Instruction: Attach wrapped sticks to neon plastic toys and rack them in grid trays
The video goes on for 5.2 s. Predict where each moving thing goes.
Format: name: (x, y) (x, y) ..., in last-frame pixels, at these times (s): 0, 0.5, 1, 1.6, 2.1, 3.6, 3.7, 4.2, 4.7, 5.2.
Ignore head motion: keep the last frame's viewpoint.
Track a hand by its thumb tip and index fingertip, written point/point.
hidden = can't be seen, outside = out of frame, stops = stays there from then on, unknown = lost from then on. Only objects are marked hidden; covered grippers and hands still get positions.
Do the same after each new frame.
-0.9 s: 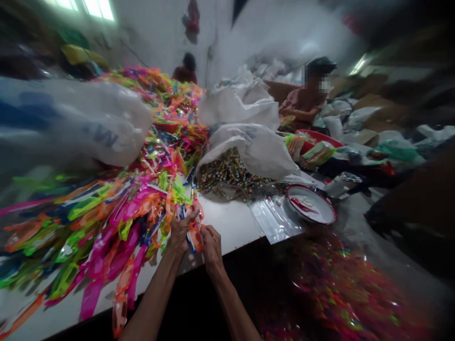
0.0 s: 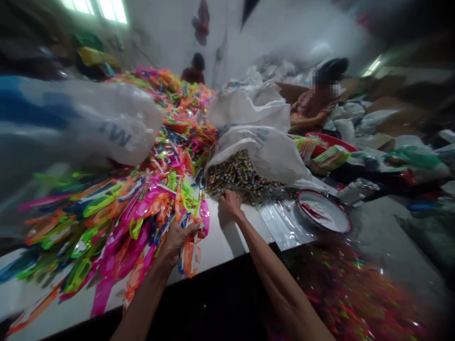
bunch of orange, blue and pink plastic toys: (191, 248) (191, 261) (191, 270) (188, 270) (192, 236) (192, 235) (190, 247) (195, 239) (201, 243) (210, 244)
small wrapped stick: (222, 196) (215, 231) (215, 239) (214, 248) (211, 219) hidden hidden hidden hidden hidden
left hand: (203, 224)/(200, 223) (212, 240)/(207, 240) (213, 250)/(208, 251) (208, 258)/(204, 256) (206, 232)/(206, 233) (205, 228)/(201, 226) (204, 231)/(203, 232) (209, 236)/(206, 247) (210, 244)/(212, 234) (210, 249)/(212, 246)
right hand: (222, 198)/(220, 198) (218, 224)/(217, 230) (217, 230)/(226, 239) (214, 241)/(217, 246) (205, 224)/(205, 229) unknown

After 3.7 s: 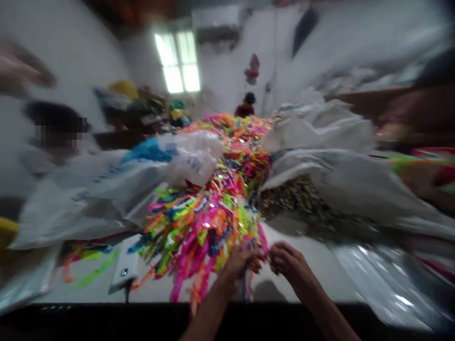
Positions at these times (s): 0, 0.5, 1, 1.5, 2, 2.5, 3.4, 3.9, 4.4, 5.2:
bunch of orange, blue and pink plastic toys: (249, 267) (254, 260) (260, 267) (268, 272) (269, 272) (270, 272) (241, 273) (244, 289) (241, 303) (252, 294)
small wrapped stick: hidden hidden hidden hidden hidden hidden (304, 232) (271, 247) (267, 269) (270, 277)
left hand: (264, 254)/(262, 257) (269, 261)/(265, 273) (270, 271)/(271, 261) (270, 278)/(272, 276) unknown
right hand: (270, 250)/(274, 256) (280, 245)/(281, 244) (280, 248)/(284, 249) (280, 254)/(283, 256) unknown

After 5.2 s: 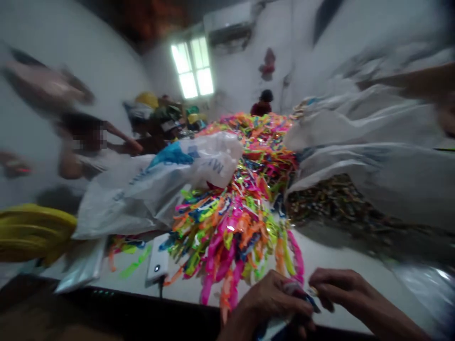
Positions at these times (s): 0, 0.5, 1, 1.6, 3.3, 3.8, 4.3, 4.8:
bunch of orange, blue and pink plastic toys: (291, 308) (295, 308) (299, 308) (286, 333) hidden hidden (296, 294) (288, 304)
small wrapped stick: (313, 291) hidden hidden (326, 319) hidden hidden hidden hidden
small wrapped stick: hidden hidden hidden hidden hidden hidden (325, 226) (317, 278)

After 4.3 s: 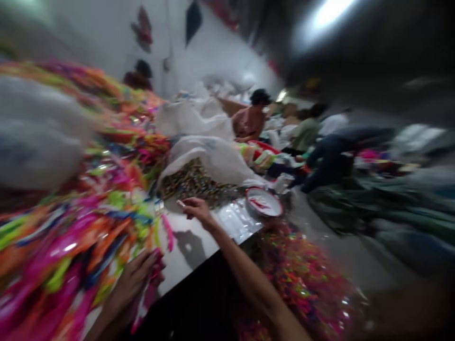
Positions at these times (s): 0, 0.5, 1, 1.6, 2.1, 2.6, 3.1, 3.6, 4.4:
bunch of orange, blue and pink plastic toys: (148, 289) (138, 309) (145, 295) hidden hidden hidden hidden hidden hidden
bunch of blue plastic toys: hidden hidden hidden hidden hidden (150, 189) (144, 205) (146, 265) (147, 282)
small wrapped stick: (181, 204) (167, 258) (164, 269) hidden hidden hidden hidden hidden hidden
small wrapped stick: hidden hidden hidden hidden hidden hidden hidden (176, 221) (170, 262)
left hand: (162, 254)/(160, 261) (163, 267)/(166, 271) (165, 273)/(160, 295) (110, 223)/(109, 210) (151, 193)/(153, 194) (160, 186)/(156, 186) (153, 198)/(154, 198) (159, 242)/(157, 246) (166, 262)/(161, 272)
right hand: (182, 210)/(178, 209) (170, 249)/(170, 254) (166, 265)/(165, 269) unknown

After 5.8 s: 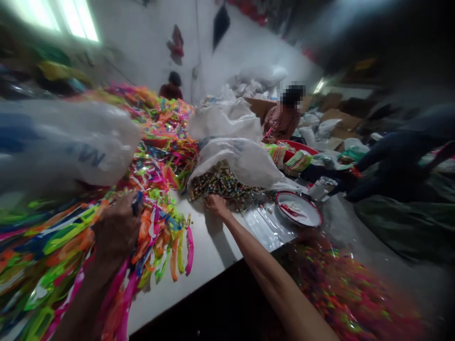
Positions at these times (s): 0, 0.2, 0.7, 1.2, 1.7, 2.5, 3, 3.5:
bunch of blue plastic toys: (135, 207) (149, 223) (182, 264) (187, 285) (186, 285) hidden hidden hidden
small wrapped stick: hidden (205, 198) (197, 217) (202, 247) (199, 250) hidden hidden hidden
right hand: (207, 202)/(209, 201) (201, 203)/(204, 201) (202, 216)/(201, 223) (198, 236)/(204, 232) (195, 244)/(203, 238) (204, 220)/(199, 211) (205, 223)/(200, 215) (206, 218)/(203, 214)

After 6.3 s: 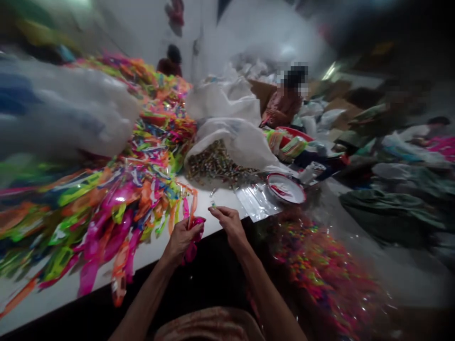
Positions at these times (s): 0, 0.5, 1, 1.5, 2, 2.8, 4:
bunch of pink and orange plastic toys: (193, 235) (200, 224) (202, 228) (201, 226) (199, 223) (157, 218) (178, 256)
small wrapped stick: (213, 206) (209, 216) (211, 220) (211, 220) hidden hidden hidden
left hand: (207, 221)/(205, 222) (207, 229)/(203, 234) (208, 232)/(203, 239) (208, 232)/(208, 232) (202, 227)/(205, 227) (171, 192)/(173, 199) (199, 227)/(196, 236)
right hand: (213, 207)/(209, 210) (208, 213)/(210, 216) (206, 215)/(212, 222) (206, 216)/(210, 222) (199, 215)/(204, 219) (214, 190)/(212, 190) (207, 214)/(203, 213)

